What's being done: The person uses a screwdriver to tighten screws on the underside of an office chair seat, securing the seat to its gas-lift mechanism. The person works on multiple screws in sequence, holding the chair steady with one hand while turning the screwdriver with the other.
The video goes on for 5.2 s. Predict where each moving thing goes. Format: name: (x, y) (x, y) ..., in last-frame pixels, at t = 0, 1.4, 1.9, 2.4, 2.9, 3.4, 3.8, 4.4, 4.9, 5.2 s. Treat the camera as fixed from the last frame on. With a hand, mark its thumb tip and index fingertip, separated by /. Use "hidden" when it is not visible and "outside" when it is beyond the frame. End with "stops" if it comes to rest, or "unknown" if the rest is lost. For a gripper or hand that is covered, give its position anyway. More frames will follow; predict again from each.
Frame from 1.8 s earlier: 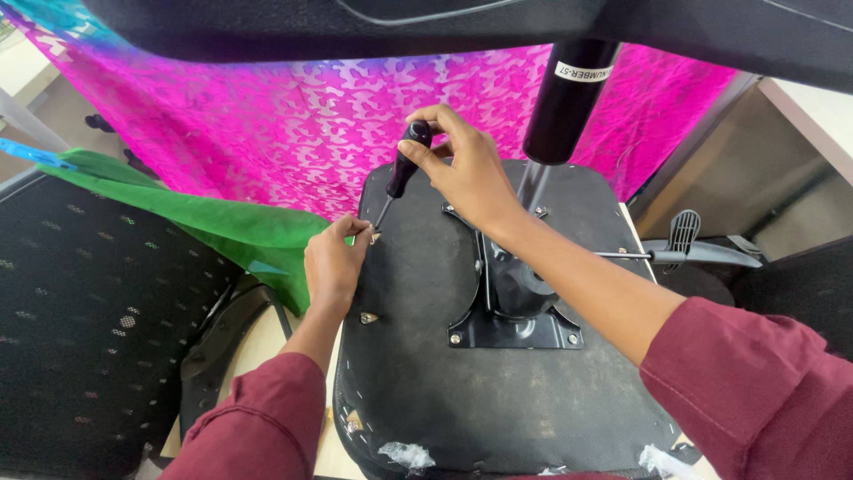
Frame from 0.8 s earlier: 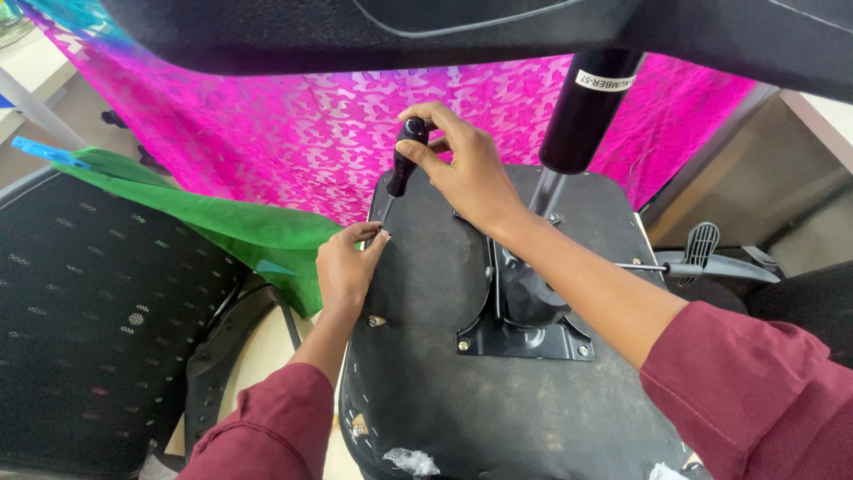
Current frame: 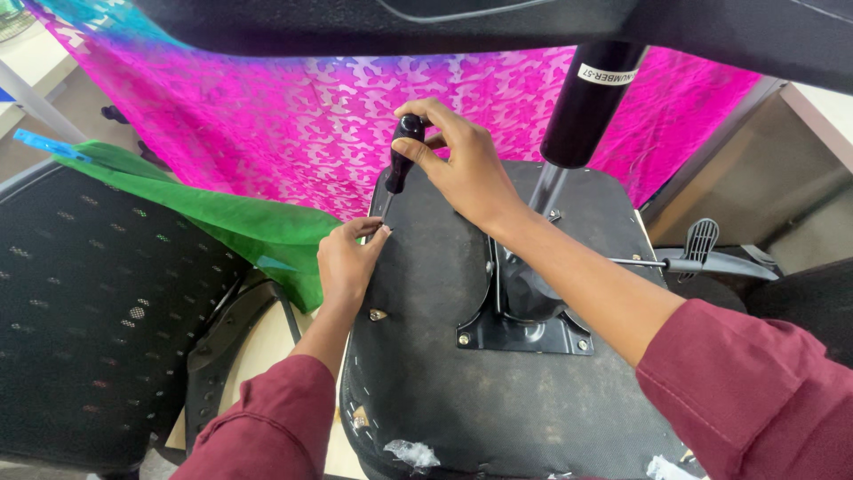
black-handled screwdriver: (399, 171) (393, 177) (392, 179) (388, 176) (409, 172) (453, 212) (464, 233) (460, 250) stops
left hand: (384, 229)/(375, 219) (397, 238)/(377, 211) (393, 236)/(383, 226) (386, 233)/(385, 228) (387, 232)/(386, 224) (388, 235)/(381, 232) (385, 235)/(381, 232) (383, 243)/(379, 230) (393, 235)/(378, 234) (394, 229)/(374, 238)
right hand: (392, 145)/(398, 112) (383, 158)/(386, 121) (379, 154)/(384, 116) (380, 134)/(369, 98) (409, 129)/(412, 114) (465, 159)/(456, 149) (486, 169)/(472, 168) (476, 180)/(465, 182) stops

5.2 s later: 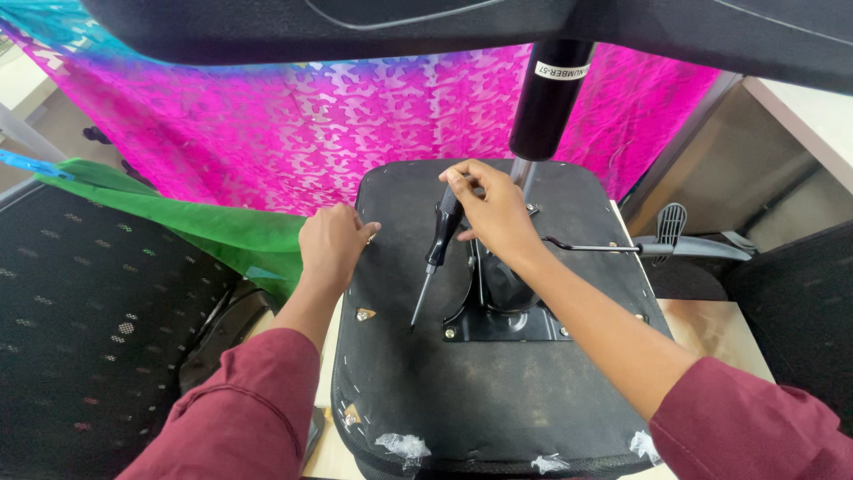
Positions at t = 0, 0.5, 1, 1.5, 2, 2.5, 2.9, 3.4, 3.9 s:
left hand: (377, 227)/(359, 236) (368, 226)/(359, 235) (361, 231)/(359, 236) (363, 230)/(360, 232) (381, 237)/(353, 230) (379, 233)/(357, 222) (372, 240)/(365, 224) (371, 232)/(378, 218) (370, 230)/(379, 228)

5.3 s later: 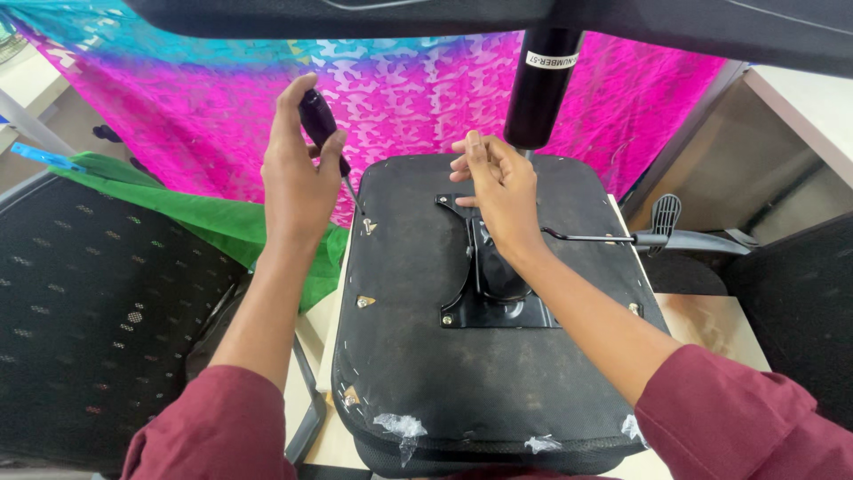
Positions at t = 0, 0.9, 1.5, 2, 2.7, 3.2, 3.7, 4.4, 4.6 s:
black-handled screwdriver: (335, 152) (349, 159) (350, 150) (352, 150) (347, 148) (353, 138) (351, 153) stops
left hand: (345, 133)/(312, 73) (353, 129)/(339, 99) (357, 118)/(342, 91) (357, 112)/(343, 77) (350, 117)/(341, 87) (354, 108)/(345, 82) (353, 116)/(346, 94) (356, 117)/(343, 92) (348, 109)/(339, 78)
right hand: (471, 137)/(454, 152) (486, 137)/(464, 153) (515, 288)/(545, 247) (498, 299)/(544, 244) stops

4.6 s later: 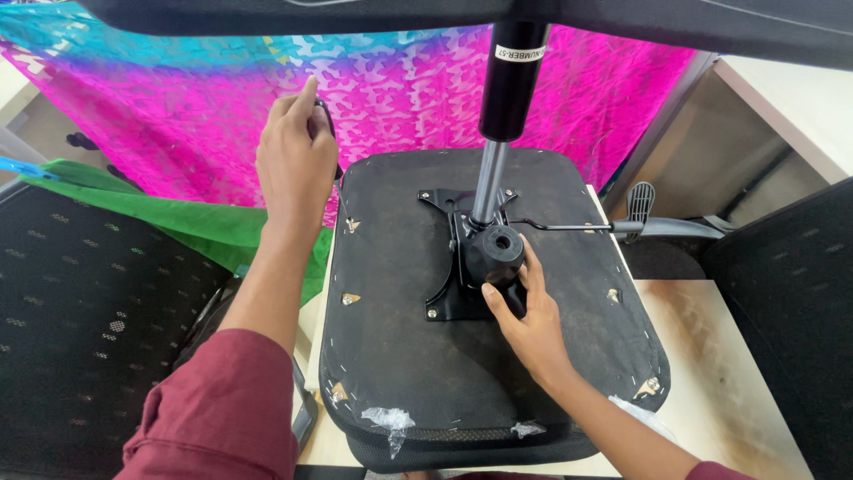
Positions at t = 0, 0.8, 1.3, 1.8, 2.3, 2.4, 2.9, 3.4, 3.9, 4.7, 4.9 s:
black-handled screwdriver: (332, 149) (330, 152) (335, 158) (334, 154) (336, 155) (335, 154) (330, 132) (336, 153) (328, 137) (324, 137) (334, 139)
left hand: (325, 104)/(315, 72) (317, 103)/(309, 77) (342, 111)/(326, 92) (338, 104)/(325, 85) (337, 101)/(324, 79) (331, 100)/(327, 76) (340, 107)/(327, 85) (342, 108)/(331, 91) (328, 103)/(321, 75) (332, 109)/(316, 82) (343, 118)/(331, 94)
right hand: (487, 288)/(524, 236) (447, 345)/(482, 358) (447, 343)/(481, 358) (503, 235)/(527, 260) (463, 136)/(479, 142) (468, 137)/(480, 146) (460, 137)/(486, 142) (460, 139)/(487, 139) stops

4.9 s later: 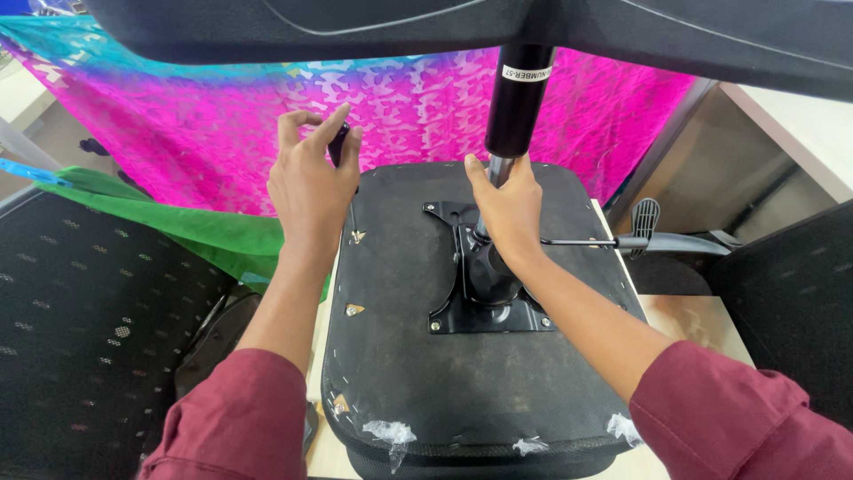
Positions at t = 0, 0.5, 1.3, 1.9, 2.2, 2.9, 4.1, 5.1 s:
black-handled screwdriver: (343, 155) (339, 160) (342, 172) (327, 153) (336, 176) (338, 155) stops
left hand: (352, 135)/(341, 112) (353, 143)/(340, 120) (345, 136)/(331, 116) (329, 124)/(315, 105) (338, 134)/(322, 119) (336, 128)/(333, 109) (334, 131)/(316, 105) (340, 141)/(331, 115)

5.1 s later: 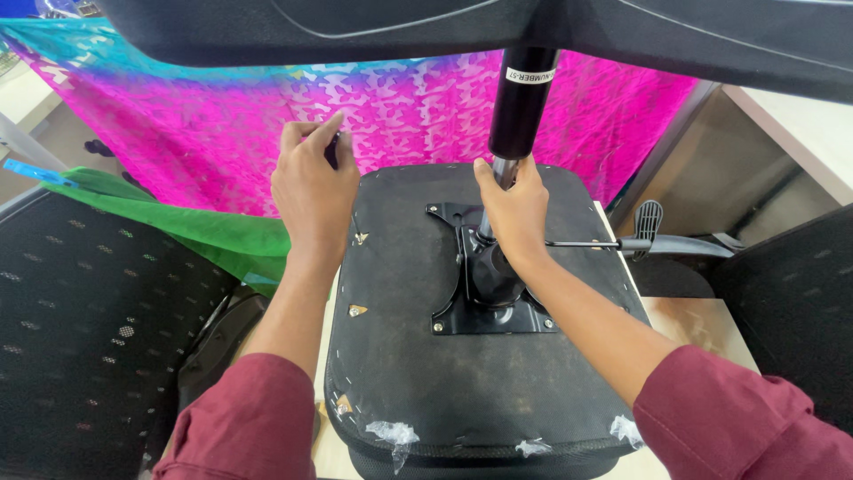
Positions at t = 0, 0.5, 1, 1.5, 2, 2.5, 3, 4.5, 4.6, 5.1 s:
black-handled screwdriver: (337, 160) (328, 150) (334, 159) (337, 169) (337, 168) (336, 157) (330, 160) (331, 166) (333, 167) (344, 176)
left hand: (343, 141)/(334, 115) (327, 137)/(316, 107) (340, 135)/(323, 105) (341, 146)/(327, 123) (335, 142)/(326, 115) (336, 136)/(327, 103) (334, 137)/(329, 111) (335, 144)/(326, 113) (341, 144)/(326, 117) (349, 142)/(333, 123)

